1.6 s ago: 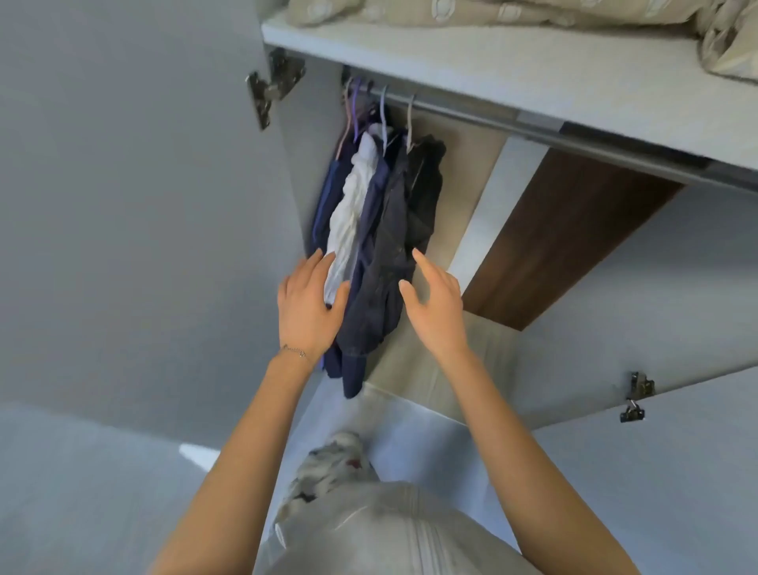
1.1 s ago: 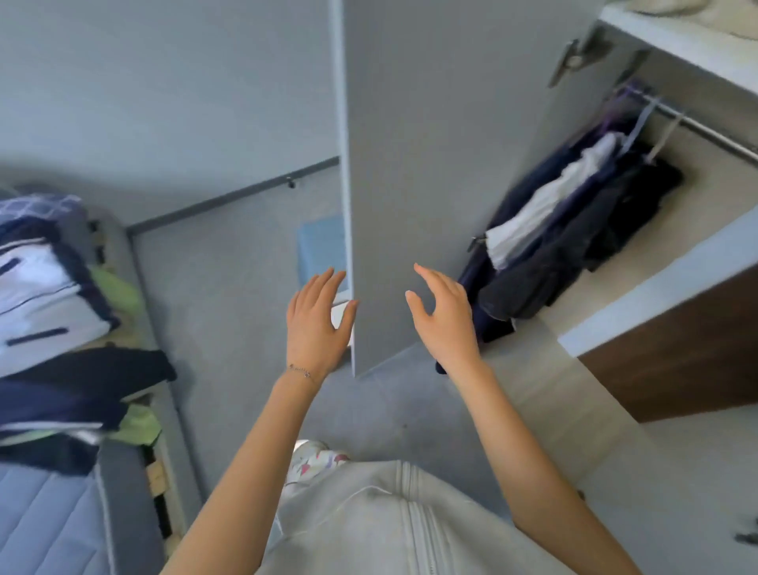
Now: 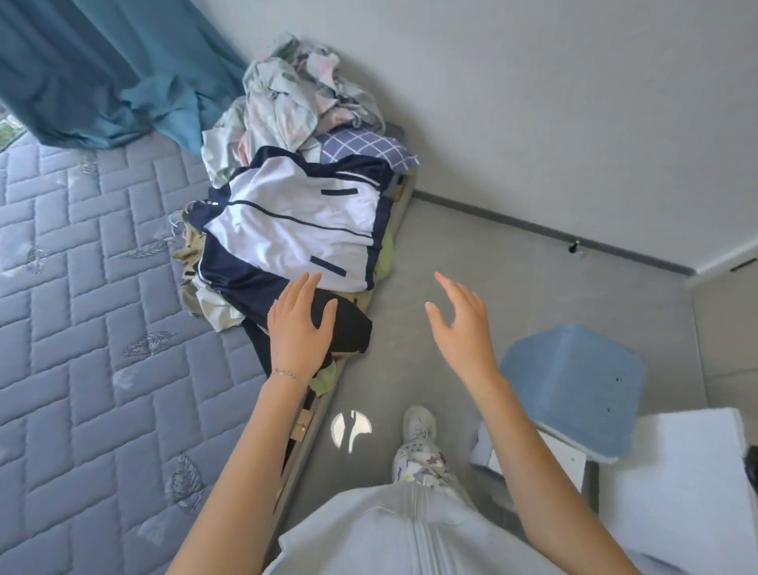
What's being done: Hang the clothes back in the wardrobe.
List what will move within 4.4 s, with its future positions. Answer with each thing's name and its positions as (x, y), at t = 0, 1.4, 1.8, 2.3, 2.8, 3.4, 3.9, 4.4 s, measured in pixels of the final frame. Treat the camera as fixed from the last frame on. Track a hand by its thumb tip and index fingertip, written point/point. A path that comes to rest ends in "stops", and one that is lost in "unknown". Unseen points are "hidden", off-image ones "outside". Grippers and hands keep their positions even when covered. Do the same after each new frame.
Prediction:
navy and white track jacket: (290, 231) (290, 231) (290, 231) (290, 231) (296, 221) (312, 234) (311, 237) (312, 219)
tan and black jacket: (192, 247) (192, 247) (192, 247) (192, 247) (192, 247) (192, 247) (242, 216) (257, 188)
left hand: (332, 295)/(317, 270) (269, 118)/(247, 116) (257, 144)/(236, 149) (249, 200)/(232, 204) (239, 179)/(241, 189) (255, 206)/(264, 206) (253, 206)/(263, 207) (252, 198)/(265, 195)
right hand: (431, 298)/(437, 270) (311, 88)/(294, 80) (274, 119)/(257, 116) (246, 186)/(235, 181) (255, 174)/(257, 176) (244, 184)/(233, 182) (236, 198)/(233, 193) (238, 167)/(245, 167)

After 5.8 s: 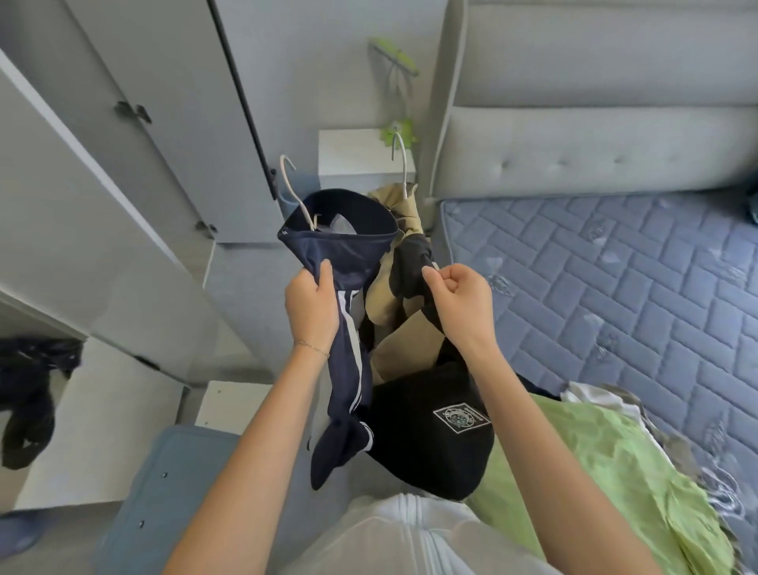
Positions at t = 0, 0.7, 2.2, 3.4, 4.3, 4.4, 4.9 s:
navy and white track jacket: (340, 320) (272, 206) (111, 130) (68, 131) (81, 127) (85, 126) (81, 117)
tan and black jacket: (420, 362) (349, 215) (175, 129) (131, 139) (161, 150) stops
left hand: (321, 255)/(319, 288) (228, 133)/(241, 147) (46, 57)/(64, 59) outside (5, 24)/(16, 41) (10, 25)/(23, 43) (53, 51)/(44, 62)
right hand: (422, 261)/(425, 284) (300, 119)/(314, 135) (95, 28)/(112, 39) (44, 28)/(61, 37) (78, 39)/(77, 36) (82, 41)/(80, 38) (94, 53)/(89, 50)

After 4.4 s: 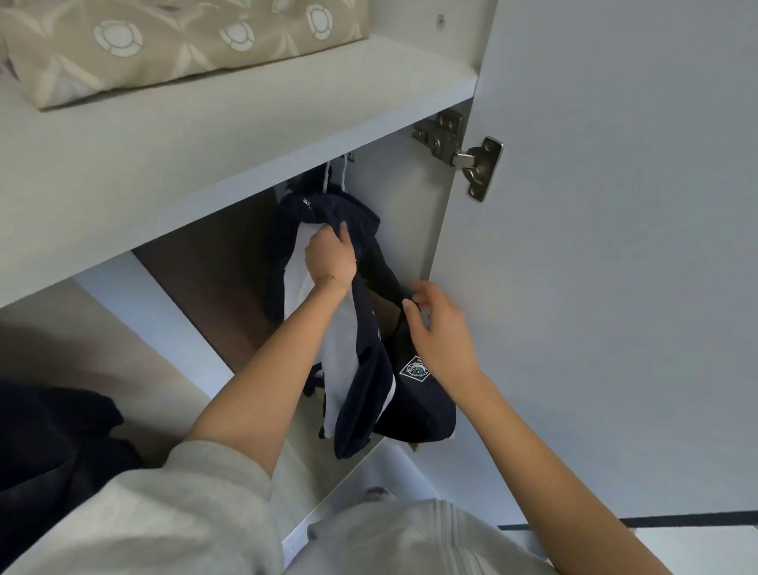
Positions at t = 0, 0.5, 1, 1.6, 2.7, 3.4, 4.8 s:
navy and white track jacket: (340, 326) (342, 322) (326, 381) stops
left hand: (339, 221)/(339, 240) (358, 287)/(341, 278) outside unknown
right hand: (408, 302)/(412, 285) (409, 330)/(411, 306) (405, 541)/(381, 483) unknown

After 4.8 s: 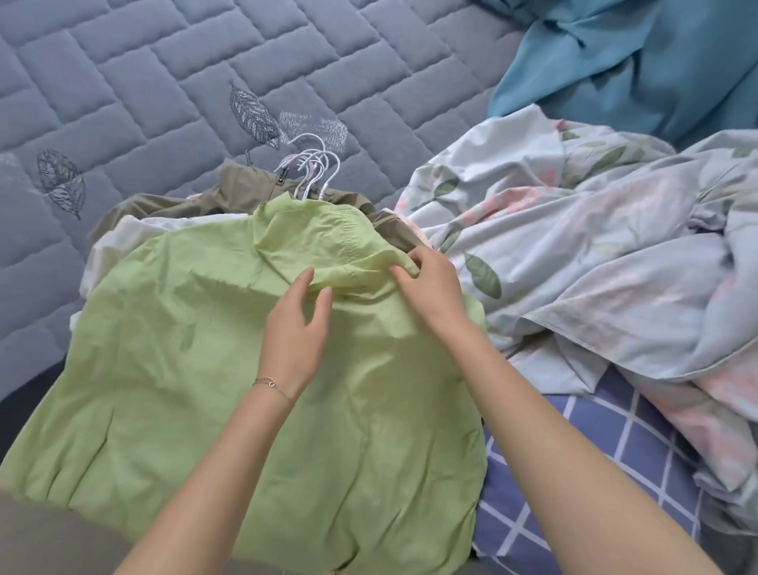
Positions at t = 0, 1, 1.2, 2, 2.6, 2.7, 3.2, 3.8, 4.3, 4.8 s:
light green jacket: (267, 379) (262, 402) (247, 407) hidden hidden hidden hidden hidden hidden hidden
off-white top: (136, 237) (353, 296) (355, 315) outside hidden hidden hidden hidden hidden hidden
left hand: (328, 287)/(312, 264) (294, 338)/(293, 367) (266, 345)/(273, 375) unknown
right hand: (391, 266)/(404, 270) (365, 269)/(381, 253) (351, 278)/(363, 290) unknown

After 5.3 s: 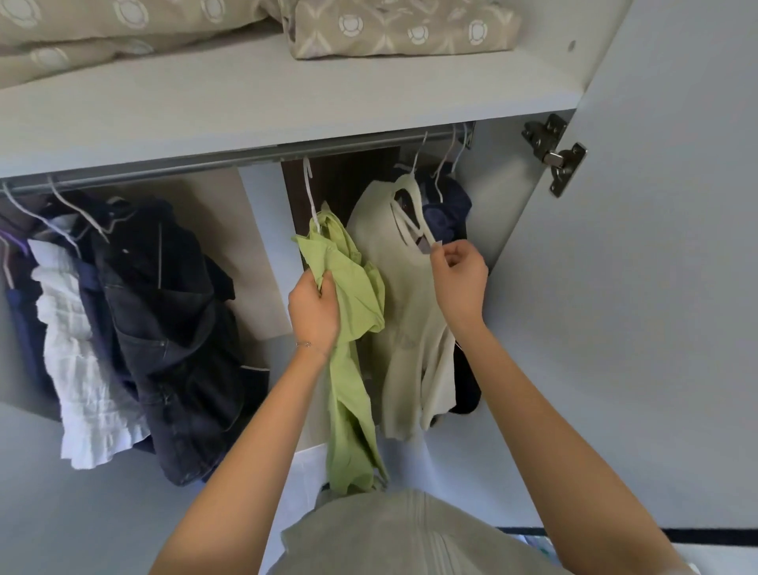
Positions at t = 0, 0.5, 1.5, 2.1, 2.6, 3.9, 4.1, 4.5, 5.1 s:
light green jacket: (349, 338) (341, 297) (385, 275) (399, 272) (392, 289) hidden hidden hidden hidden
off-white top: (405, 308) (399, 301) (441, 308) (441, 308) (441, 308) hidden hidden hidden hidden
left hand: (324, 273)/(335, 286) (324, 235)/(333, 247) (402, 217)/(405, 227) (414, 238)/(407, 243) (287, 403)/(257, 376) unknown
right hand: (439, 248)/(436, 261) (442, 235)/(440, 244) (459, 236)/(468, 225) (449, 248)/(458, 225) (350, 374)/(347, 336) unknown

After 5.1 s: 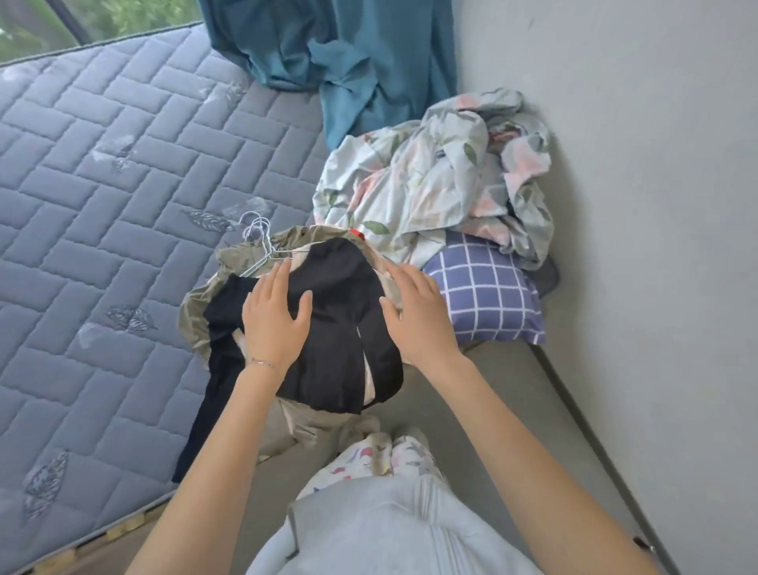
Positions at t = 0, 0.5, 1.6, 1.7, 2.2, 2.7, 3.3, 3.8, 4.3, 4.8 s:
black long-sleeve top: (326, 326) (326, 326) (318, 320) (317, 320) (313, 326) (313, 336) (297, 364) (292, 379) (288, 382) (282, 398)
cream ribbed top: (379, 279) (379, 279) (379, 279) (379, 279) (379, 279) (313, 291) (314, 312) (296, 327) (303, 328) (284, 339)
left hand: (306, 289)/(286, 261) (289, 269)/(265, 257) (301, 270)/(298, 276) (301, 265)/(307, 275) (305, 280)/(300, 280) (302, 294)/(307, 295) (255, 358)/(277, 355) (268, 390)/(287, 387) (286, 406)/(302, 404) (260, 447)/(278, 441)
right hand: (383, 290)/(386, 257) (340, 258)/(333, 240) (324, 263)/(327, 261) (324, 274)/(327, 271) (313, 260)/(310, 248) (310, 268)/(323, 273) (304, 299)/(313, 301) (306, 321)/(311, 321) (321, 366)/(324, 362) (299, 363)/(308, 363)

